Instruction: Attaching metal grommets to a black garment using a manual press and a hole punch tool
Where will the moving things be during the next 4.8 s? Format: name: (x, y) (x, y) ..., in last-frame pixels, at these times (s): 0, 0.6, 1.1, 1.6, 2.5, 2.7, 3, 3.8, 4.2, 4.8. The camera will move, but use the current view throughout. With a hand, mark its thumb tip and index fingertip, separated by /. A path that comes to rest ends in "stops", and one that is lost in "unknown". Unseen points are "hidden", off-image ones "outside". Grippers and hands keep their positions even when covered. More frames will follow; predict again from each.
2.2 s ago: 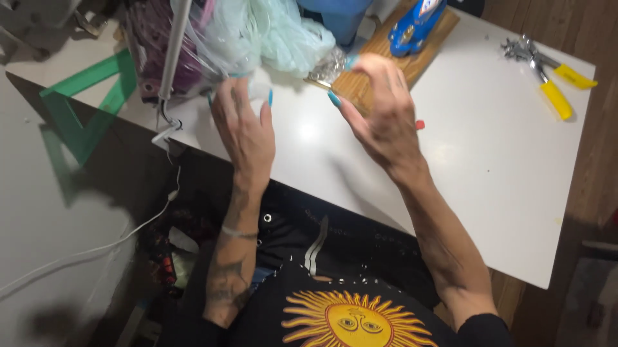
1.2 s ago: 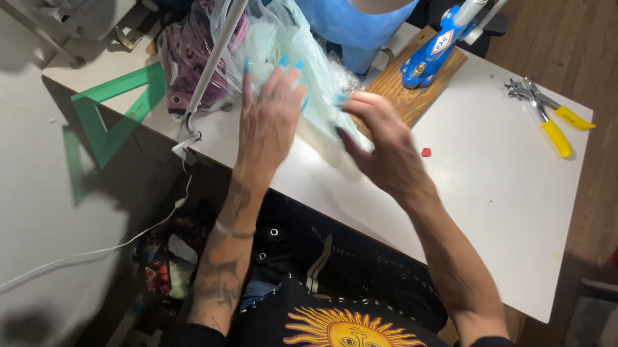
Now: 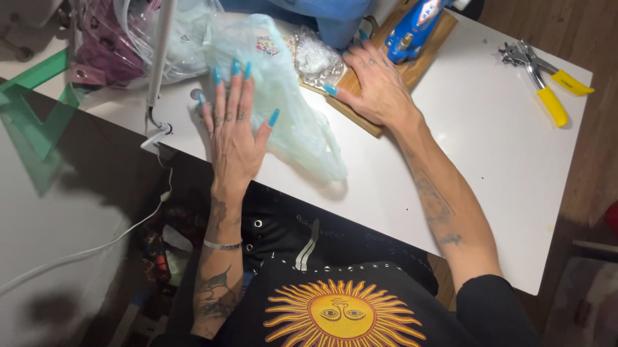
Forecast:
pale green plastic bag: (275, 96) (310, 137) (299, 151) (180, 89) (217, 71) stops
blue hand press on wooden base: (404, 48) (406, 80) (408, 84) (414, 83) (420, 73) (416, 81) (417, 119) (417, 135) stops
brass press die: (417, 82) (417, 82) (417, 82) (417, 82) (432, 82) (430, 90) (431, 135) hidden hidden hidden
left hand: (274, 116)/(247, 77) (294, 153)/(295, 133) (254, 152)/(255, 135) (221, 97)/(189, 89) (264, 185)/(261, 171) (281, 216)/(275, 199) (340, 222)/(339, 210) (392, 195)/(397, 188) (391, 192)/(396, 187) (389, 192)/(393, 184)
right hand: (333, 89)/(344, 58) (348, 156)/(356, 114) (352, 167)/(362, 126) (299, 159)/(304, 123) (419, 76)/(434, 99) (429, 84)/(427, 104) (428, 124)/(424, 141) (433, 140)/(446, 127) (426, 133)/(444, 137) (423, 129)/(445, 129)

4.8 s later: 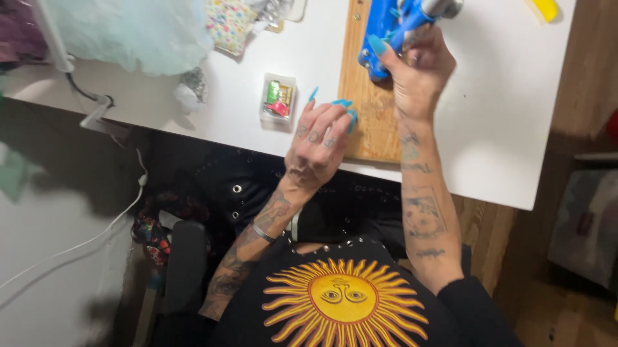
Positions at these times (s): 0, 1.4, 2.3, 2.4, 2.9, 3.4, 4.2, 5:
small metal press die: hidden hidden (392, 64) (392, 64) (392, 58) (220, 148) hidden hidden
left hand: (345, 124)/(348, 114) (349, 122)/(352, 117) (352, 128)/(353, 114) (355, 115)/(353, 94) (395, 56)/(391, 38) (235, 146)/(229, 141) (388, 162)/(384, 157) (271, 96)/(270, 94)
right hand: (374, 43)/(399, 37) (382, 51)/(403, 26) (447, 52)/(447, 47) (450, 59)/(453, 55) (427, 102)/(426, 82) (434, 129)/(430, 113) (401, 144)/(375, 135) (421, 146)/(416, 165)

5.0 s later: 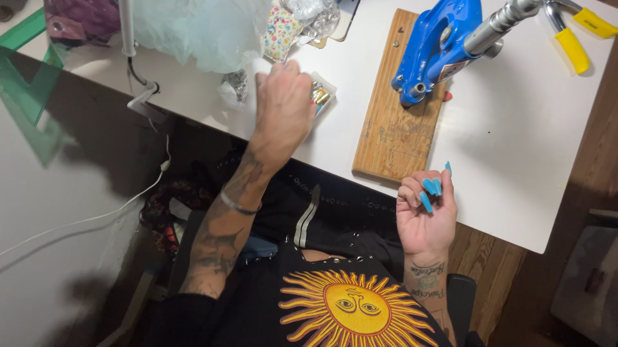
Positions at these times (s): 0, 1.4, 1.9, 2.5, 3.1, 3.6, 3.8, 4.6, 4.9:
small clear box of dies: (321, 95) (321, 95) (321, 95) (321, 95) (321, 95) (306, 90) (307, 88) (291, 70) (284, 68)
brass press die: hidden hidden hidden hidden (413, 160) (320, 73) hidden hidden hidden
left hand: (310, 102)/(309, 99) (310, 92)/(299, 98) (295, 81)/(299, 84) (340, 87)/(343, 79) (316, 118)/(283, 67) (311, 112)/(283, 79) (311, 109)/(277, 80) (286, 103)/(262, 76) (287, 103)/(266, 69)
right hand: (447, 170)/(439, 188) (450, 174)/(443, 198) (452, 174)/(446, 197) (451, 174)/(444, 197) (426, 143)/(415, 123) (333, 57)/(316, 39) (345, 53)/(325, 35) (300, 89)/(315, 75) (320, 108)/(327, 104)

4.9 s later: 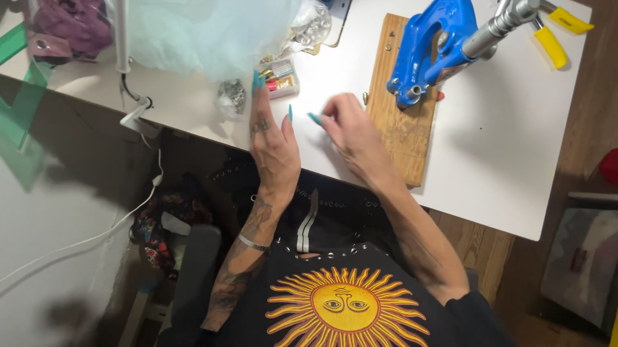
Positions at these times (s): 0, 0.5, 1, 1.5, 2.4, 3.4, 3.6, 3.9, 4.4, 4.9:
brass grommet die with stem: hidden (508, 178) (457, 115) (426, 94) hidden (421, 91) stops
dark steel grommet die: (366, 97) (366, 97) (366, 97) (366, 97) (366, 97) (361, 149) (365, 148) (371, 148) (381, 148) (394, 148)
left hand: (286, 114)/(265, 83) (360, 116)/(368, 87) (348, 129)/(363, 100) (346, 143)/(364, 118) (348, 159)/(353, 127) (346, 166)/(355, 139) (351, 166)/(362, 142) (347, 173)/(358, 160) (338, 173)/(347, 175) (393, 158)/(383, 144)
right hand: (320, 118)/(326, 113) (512, 176)/(512, 157) (445, 114)/(462, 106) (421, 90)/(432, 84) (417, 97)/(424, 80) (454, 105)/(458, 99) (453, 106)/(459, 97) (452, 106)/(459, 95) (450, 104)/(456, 96) (397, 146)/(398, 136)

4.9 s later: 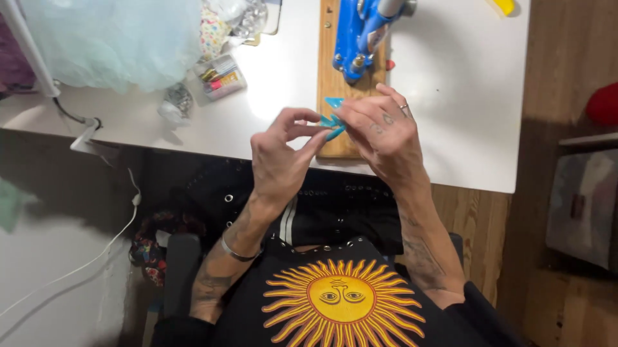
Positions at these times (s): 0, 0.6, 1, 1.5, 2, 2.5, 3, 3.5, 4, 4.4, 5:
dark steel grommet die: (333, 123) (352, 124) (356, 120) (370, 61) hidden hidden hidden (365, 63) (367, 65) hidden hidden
left hand: (335, 134)/(322, 121) (347, 132)/(345, 119) (340, 133)/(351, 109) (312, 142)/(311, 114) (319, 137)/(322, 110) (323, 145)/(327, 119) (342, 68)/(339, 29) (341, 38)/(359, 20) (339, 45)/(361, 29) (329, 47)/(352, 31) (309, 59)/(321, 40)
right hand: (340, 122)/(337, 111) (353, 132)/(355, 118) (355, 123)/(357, 116) (364, 64)/(372, 59) (363, 58)/(370, 56) (363, 57)/(369, 54) (362, 55)/(372, 55) (363, 51)/(374, 57) (365, 52)/(373, 57) (363, 62)/(373, 47) (360, 58)/(368, 44)

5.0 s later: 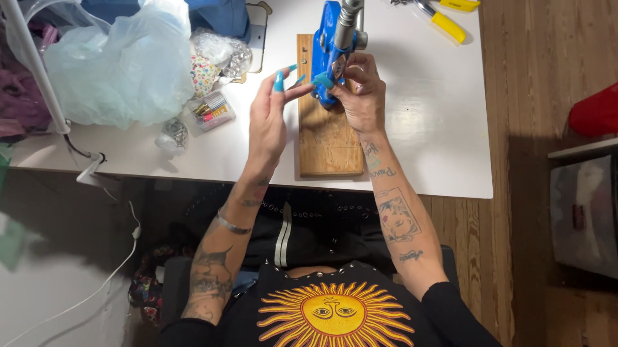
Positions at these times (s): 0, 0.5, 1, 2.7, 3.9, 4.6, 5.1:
left hand: (279, 86)/(290, 71) (261, 114)/(261, 98) (263, 113)/(259, 99) (268, 121)/(263, 106) (264, 127)/(260, 111) stops
right hand: (325, 83)/(330, 71) (320, 85)/(323, 72) (319, 81)/(339, 62) (325, 80)/(373, 55) (328, 91)/(346, 78) unknown

